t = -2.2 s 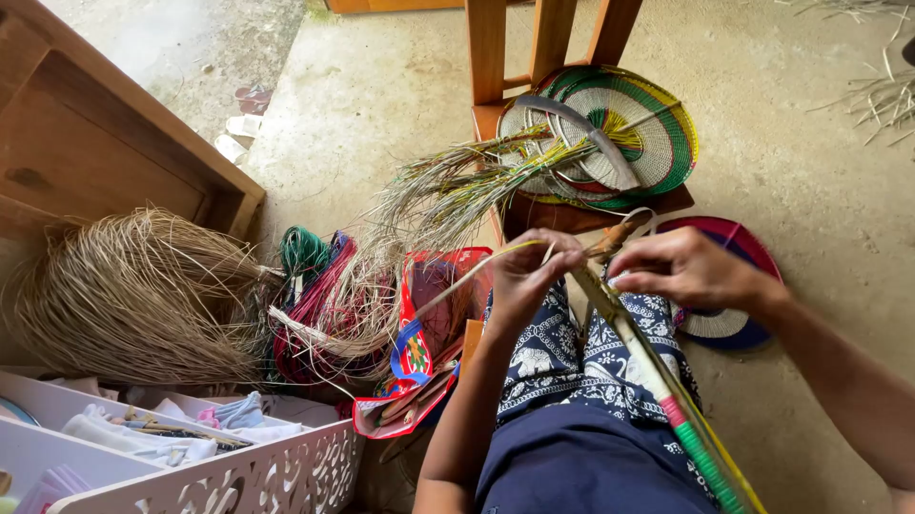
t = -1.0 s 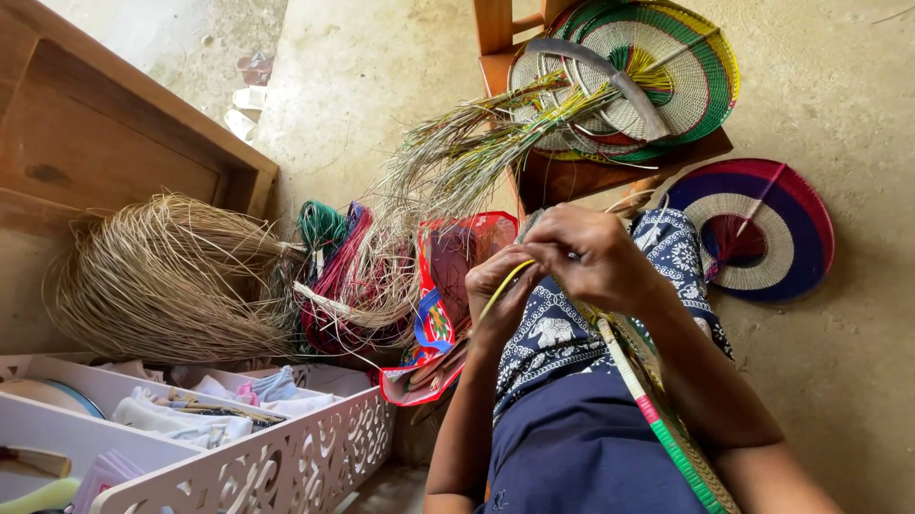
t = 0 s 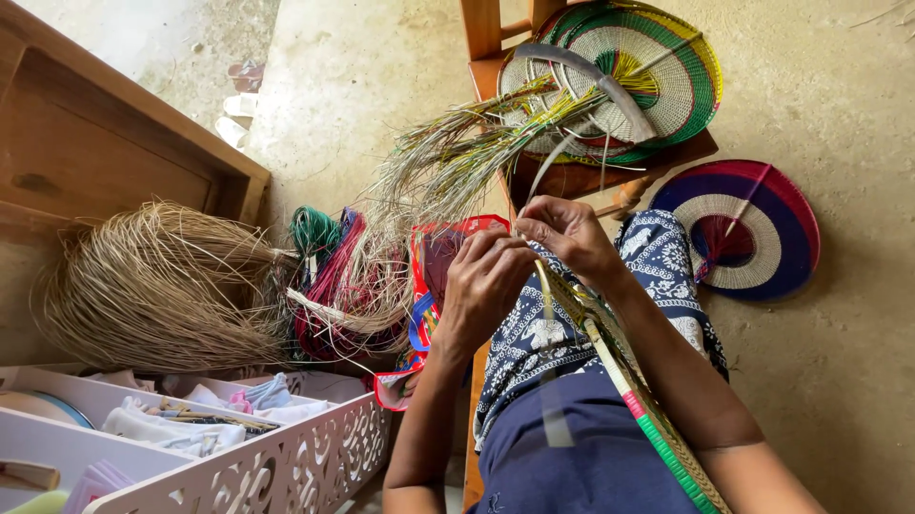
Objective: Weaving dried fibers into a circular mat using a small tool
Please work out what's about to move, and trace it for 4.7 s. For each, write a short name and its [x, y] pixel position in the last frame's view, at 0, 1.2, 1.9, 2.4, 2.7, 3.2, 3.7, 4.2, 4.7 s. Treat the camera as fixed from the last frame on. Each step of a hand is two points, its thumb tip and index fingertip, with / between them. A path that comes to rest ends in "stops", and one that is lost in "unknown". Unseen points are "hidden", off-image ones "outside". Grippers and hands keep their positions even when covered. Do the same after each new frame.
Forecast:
pale dried fiber strip: [532, 236] [527, 254] [629, 231] [545, 285] [519, 244] [521, 240] [513, 246] [512, 237] [538, 254]
left hand: [536, 254]/[534, 256] [542, 240]/[542, 242] [542, 245]/[536, 249] [530, 242]/[529, 246] [532, 247]/[526, 250] [521, 239]/[520, 241] [519, 240]/[513, 250] [515, 236]/[513, 244] [507, 240]/[503, 248]
right hand: [515, 225]/[520, 234] [522, 198]/[527, 206] [550, 216]/[546, 217] [544, 215]/[552, 220] [535, 285]/[525, 269] [528, 190]/[531, 200] [531, 287]/[513, 253] [538, 186]/[531, 196] [518, 272]/[514, 266]

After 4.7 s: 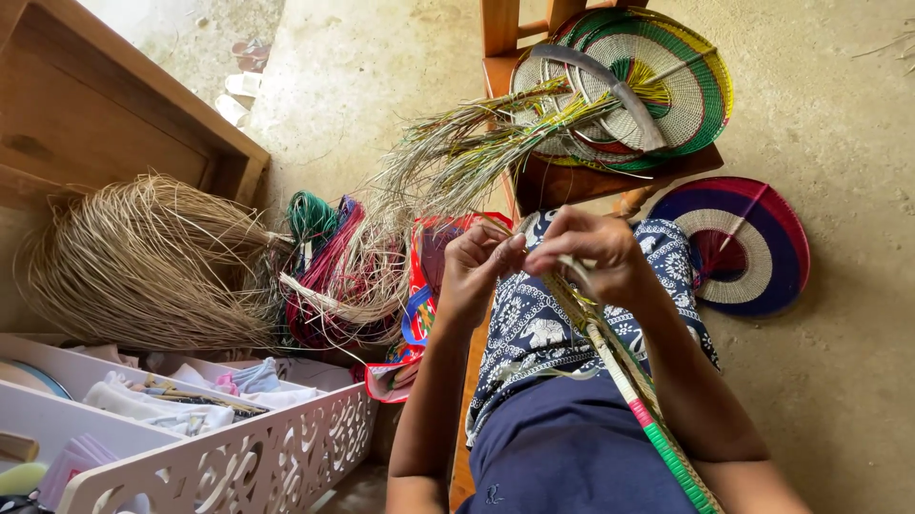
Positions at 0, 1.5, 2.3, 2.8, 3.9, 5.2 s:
pale dried fiber strip: [550, 256] [515, 243] [514, 243] [511, 246] stops
left hand: [520, 240]/[515, 247] [512, 238]/[507, 241] [511, 239]/[511, 241] [509, 243]/[508, 248] [506, 250]/[506, 251] [504, 282]/[505, 288]
right hand: [530, 272]/[528, 265] [528, 251]/[527, 236] [518, 249]/[517, 257] [519, 261]/[520, 264] [508, 253]/[511, 255] [524, 250]/[526, 255]

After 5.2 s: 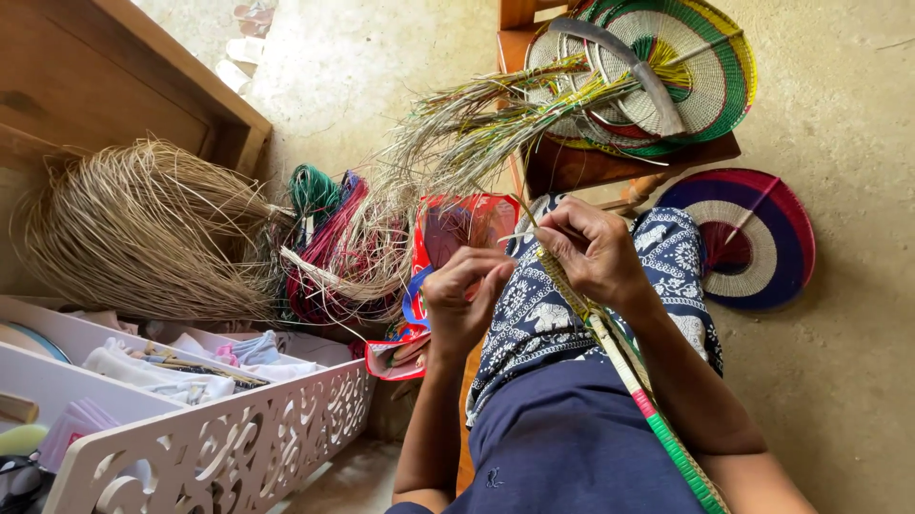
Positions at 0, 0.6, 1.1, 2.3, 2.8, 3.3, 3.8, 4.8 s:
round woven fan with wrapped handle: [635, 383] [638, 389] [640, 386] [628, 384] [635, 385] [631, 381] [626, 385] [611, 378]
pale dried fiber strip: [522, 234] [534, 228] [533, 212] [516, 225] [536, 212] [496, 241] [499, 217] [492, 226]
left hand: [514, 264]/[514, 270] [524, 231]/[523, 237] [523, 221]/[519, 225] [507, 221]/[508, 236] [499, 218]/[501, 226] [491, 215]/[490, 221] [500, 214]/[501, 226] [469, 215]/[473, 225]
right hand: [536, 231]/[537, 237] [533, 240]/[540, 224] [524, 196]/[522, 196] [513, 195]/[524, 209] [517, 215]/[520, 222] [507, 243]/[513, 220] [486, 186]/[495, 190] [493, 190]/[509, 209]

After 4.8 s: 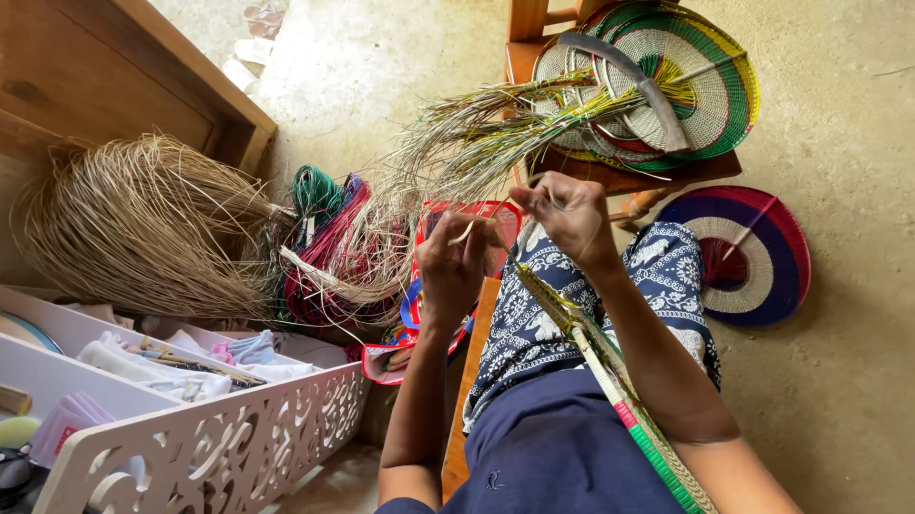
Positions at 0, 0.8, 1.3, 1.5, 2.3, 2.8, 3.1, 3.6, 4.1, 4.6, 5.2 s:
round woven fan with wrapped handle: [619, 390] [615, 391] [622, 397] [625, 400] [641, 406] [646, 415] [648, 416] [694, 375] [678, 197] [642, 275] [631, 300]
pale dried fiber strip: [508, 233] [500, 238] [499, 251] [504, 222] [508, 247] [517, 244] [514, 253] [528, 238] [613, 292] [597, 218] [627, 238]
left hand: [487, 220]/[490, 230] [482, 227]/[486, 237] [480, 231]/[480, 235] [492, 228]/[492, 234] [525, 261]/[508, 258] [514, 259]/[523, 248] [508, 257]/[510, 257] [517, 236]/[519, 235] [598, 310]/[592, 314] [631, 259]/[628, 260] [634, 245]/[633, 254]
right hand: [511, 197]/[525, 218] [495, 191]/[502, 213] [496, 259]/[486, 249] [487, 213]/[487, 211] [512, 243]/[516, 256] [509, 262]/[513, 267] [518, 258]/[512, 265] [563, 278]/[565, 252] [641, 266]/[615, 247] [638, 250]/[624, 215] [625, 247]/[618, 223]

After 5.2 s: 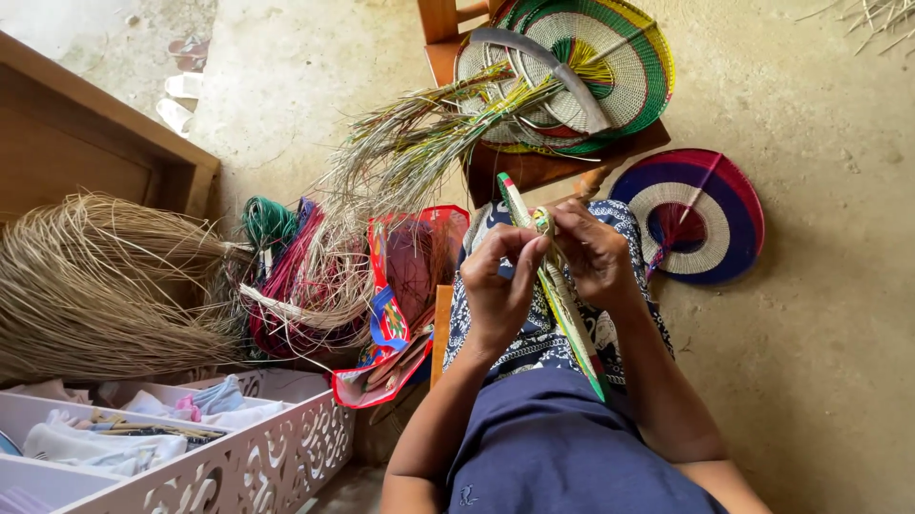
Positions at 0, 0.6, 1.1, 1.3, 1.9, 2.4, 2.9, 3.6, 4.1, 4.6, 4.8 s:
round woven fan with wrapped handle: [555, 288] [565, 281] [550, 252] [534, 241] [511, 231] [510, 227] [511, 235] [495, 245] [525, 270] stops
curved machete knife: [555, 64] [555, 64] [555, 64] [555, 64] [538, 73] [540, 89] [557, 62] [561, 116] [558, 127] [517, 157] [530, 169]
pale dried fiber strip: [540, 228] [548, 189] [556, 158] [527, 149] [489, 158] [489, 156] [468, 161] [413, 161] [502, 188] [551, 219] [631, 229]
left hand: [544, 236]/[546, 244] [558, 191]/[553, 174] [554, 176]/[563, 162] [527, 172]/[523, 153] [492, 169]/[500, 148] [491, 166]/[500, 146] [473, 170]/[477, 153] [416, 160]/[414, 166] [486, 179]/[497, 180] [502, 167]/[508, 177] [501, 163]/[508, 169]
right hand: [543, 235]/[532, 213] [561, 211]/[548, 196] [553, 156]/[552, 131] [521, 152]/[521, 139] [566, 110]/[574, 106] [568, 136]/[581, 121] [577, 130]/[582, 99] [586, 176]/[570, 182] [584, 175]/[570, 187] [535, 190]/[548, 234] [556, 203]/[561, 251]

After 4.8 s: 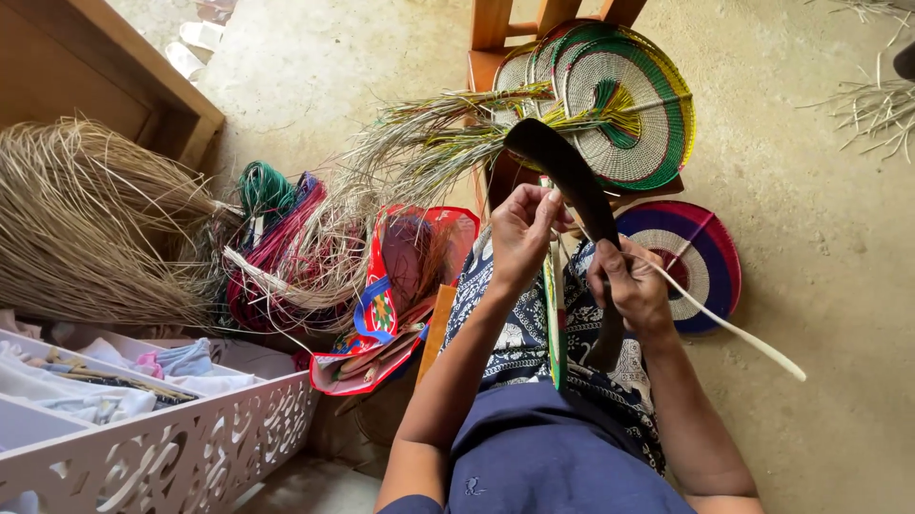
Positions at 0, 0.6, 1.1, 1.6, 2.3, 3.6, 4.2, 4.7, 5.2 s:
round woven fan with wrapped handle: [555, 297] [560, 314] [547, 287] [542, 296] [547, 313] [531, 274] [557, 271] [578, 263] [559, 248]
curved machete knife: [590, 204] [473, 260] [448, 141] [592, 176] [579, 180] [595, 114] [633, 128] [565, 108] [554, 114]
pale dried fiber strip: [672, 283] [685, 270] [622, 249] [564, 229] [606, 226] [530, 184] hidden hidden hidden
left hand: [558, 191]/[561, 199] [570, 177]/[573, 181] [543, 174]/[562, 171] [544, 174]/[550, 168] [547, 176]/[555, 171] [512, 160]/[520, 158] [523, 189]/[522, 190] [570, 232]/[563, 241] [526, 186]/[533, 191]
right hand: [605, 242]/[597, 289] [505, 281]/[523, 274] [468, 159]/[491, 161] [569, 226]/[595, 237] [584, 212]/[580, 249] [564, 53]/[547, 27] [606, 176]/[644, 125] [562, 157]/[566, 127] [575, 142]/[591, 124]

